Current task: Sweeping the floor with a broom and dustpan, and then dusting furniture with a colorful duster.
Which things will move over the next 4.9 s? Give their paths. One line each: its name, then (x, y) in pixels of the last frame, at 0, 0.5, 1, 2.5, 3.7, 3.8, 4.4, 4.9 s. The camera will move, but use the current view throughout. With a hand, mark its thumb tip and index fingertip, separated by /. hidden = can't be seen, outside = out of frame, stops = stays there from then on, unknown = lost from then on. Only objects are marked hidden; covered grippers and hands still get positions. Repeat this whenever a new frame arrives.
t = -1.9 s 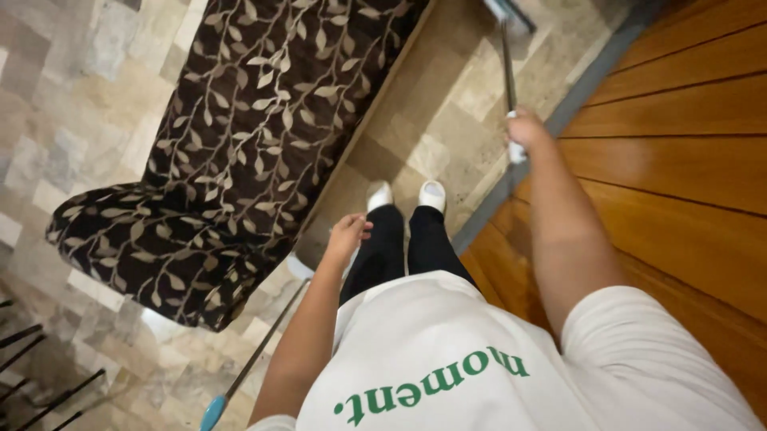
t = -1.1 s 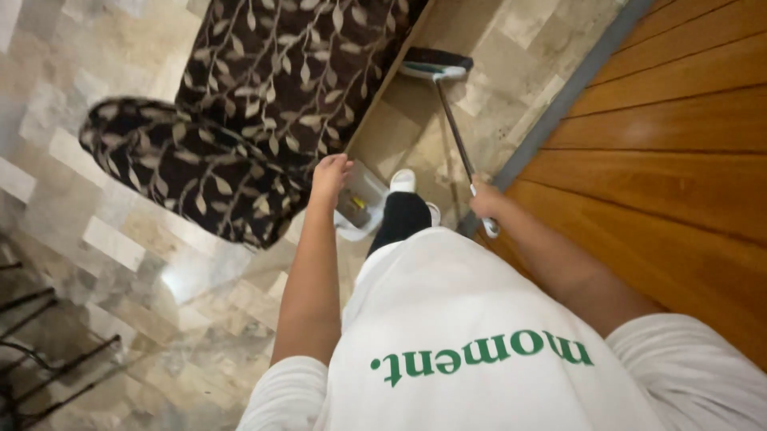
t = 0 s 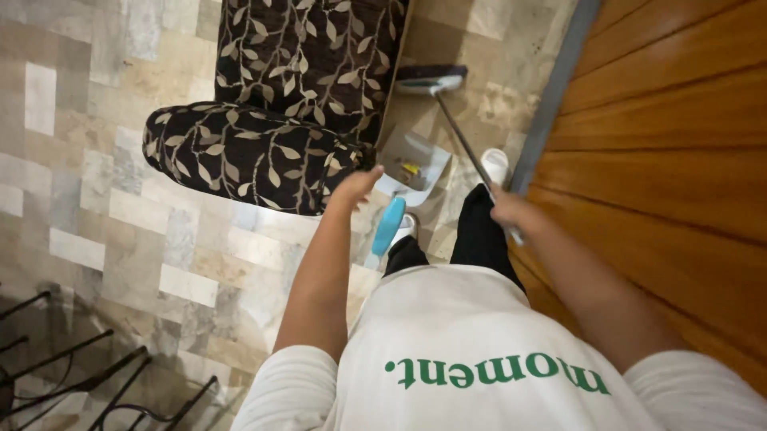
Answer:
broom with metal pole and white grip: (461, 139) (468, 204) (495, 146) (465, 274) outside outside outside outside
gray dustpan with blue-grip long handle: (410, 171) (403, 180) (413, 193) (401, 204) (301, 291) (284, 288) (193, 241) (136, 190)
left hand: (381, 168)/(371, 182) (411, 234)/(400, 246) (406, 240)/(408, 236) (396, 267)/(399, 269) (279, 326)/(299, 328) (267, 330)/(278, 327) (153, 267)/(165, 266) (29, 186)/(44, 184)
right hand: (487, 217)/(490, 186) (498, 270)/(496, 240) (535, 210)/(533, 185) (508, 349)/(502, 321) outside outside (11, 348)/(47, 356) outside

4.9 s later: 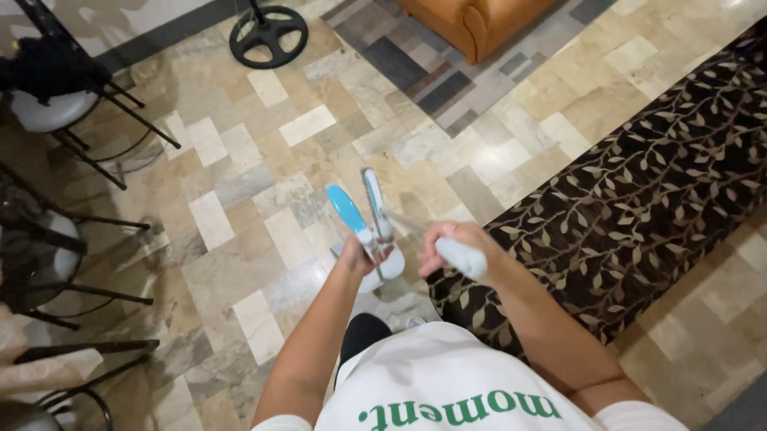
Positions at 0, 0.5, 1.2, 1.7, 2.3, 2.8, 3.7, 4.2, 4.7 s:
broom with metal pole and white grip: (407, 226) (379, 75) outside outside outside outside outside outside outside
gray dustpan with blue-grip long handle: (369, 257) (366, 176) (379, 91) (424, 34) outside outside outside outside outside
left hand: (369, 228)/(376, 233) (369, 137)/(375, 143) (410, 64)/(416, 80) (451, 17)/(454, 27) outside outside outside outside outside
right hand: (442, 227)/(430, 250) (425, 82)/(404, 107) outside outside outside outside outside outside outside

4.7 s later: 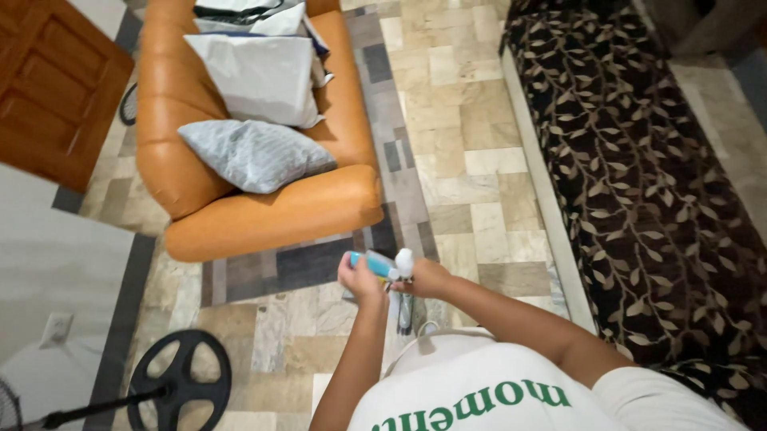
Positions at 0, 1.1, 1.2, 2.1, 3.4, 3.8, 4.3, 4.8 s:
broom with metal pole and white grip: (405, 293) (403, 273) (403, 273) hidden hidden hidden hidden hidden
gray dustpan with blue-grip long handle: (379, 283) (431, 257) (431, 257) hidden hidden hidden hidden hidden
left hand: (365, 256)/(348, 251) (535, 220)/(530, 219) (530, 215)/(526, 213) (482, 53)/(482, 52) outside outside outside outside
right hand: (394, 287)/(399, 271) (562, 228)/(563, 215) (559, 221)/(558, 208) (518, 52)/(524, 51) outside outside outside outside

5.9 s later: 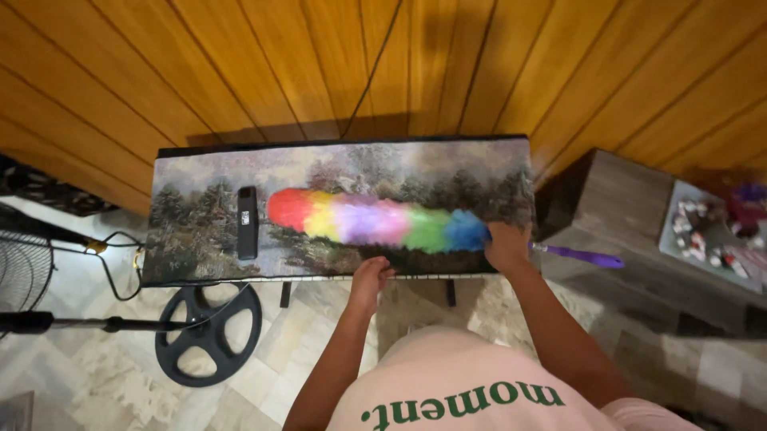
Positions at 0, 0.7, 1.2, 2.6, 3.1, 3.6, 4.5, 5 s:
rainbow duster with purple handle: (413, 227) (417, 324) (457, 398) outside outside outside outside outside
left hand: (381, 260)/(384, 258) (410, 330)/(415, 327) (465, 390)/(468, 389) outside outside outside outside outside
right hand: (490, 242)/(491, 233) (470, 430)/outside outside outside outside outside outside outside

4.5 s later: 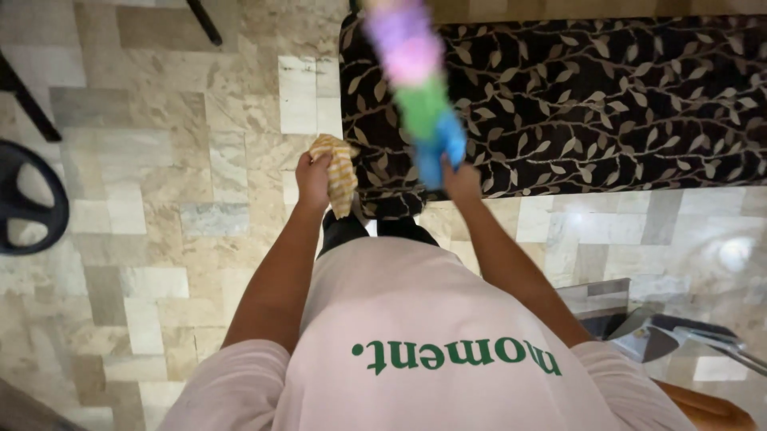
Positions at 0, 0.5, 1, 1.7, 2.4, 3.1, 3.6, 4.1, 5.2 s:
rainbow duster with purple handle: (419, 90) (442, 118) (398, 149) (385, 185) (405, 186) (440, 194) (415, 173) (405, 127) (425, 148)
yellow and white striped cloth: (337, 171) (319, 163) (329, 164) (325, 161) (367, 194) (379, 182) (373, 185) (363, 157) (329, 93)
left hand: (327, 151)/(321, 150) (315, 149)/(308, 140) (328, 155)/(322, 144) (326, 158)/(323, 151) (369, 182)/(360, 177) (374, 172)/(368, 168) (364, 176)/(357, 172) (359, 148)/(354, 146) (331, 89)/(327, 87)
right hand: (443, 158)/(451, 177) (453, 181)/(448, 203) (421, 215)/(422, 235) (409, 263)/(415, 266) (409, 260)/(407, 272) (432, 255)/(422, 272) (423, 243)/(414, 260) (403, 211)/(399, 229) (396, 199)/(388, 220)

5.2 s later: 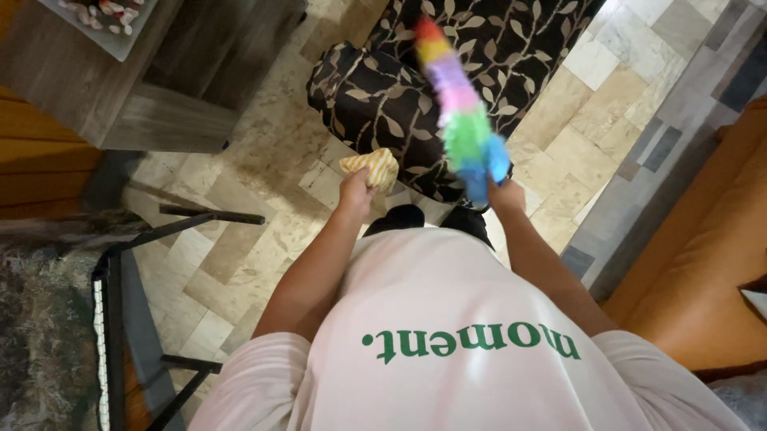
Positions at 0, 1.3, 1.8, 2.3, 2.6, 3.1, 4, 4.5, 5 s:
rainbow duster with purple handle: (463, 120) (443, 137) (525, 153) (507, 143) (521, 139) (519, 103) outside outside outside
yellow and white striped cloth: (373, 168) (400, 124) (404, 135) stops
left hand: (366, 164)/(360, 166) (420, 142)/(402, 139) (459, 163)/(438, 166) (554, 156)/(526, 157) (565, 149)/(536, 154) (505, 80)/(479, 85) (604, 32)/(595, 45) outside outside
right hand: (487, 175)/(496, 194) (495, 201)/(502, 216) (551, 215)/(550, 232) (566, 214)/(573, 199) (597, 234)/(595, 241) (603, 201)/(606, 211) (647, 75)/(651, 88) (705, 43)/(707, 56) outside

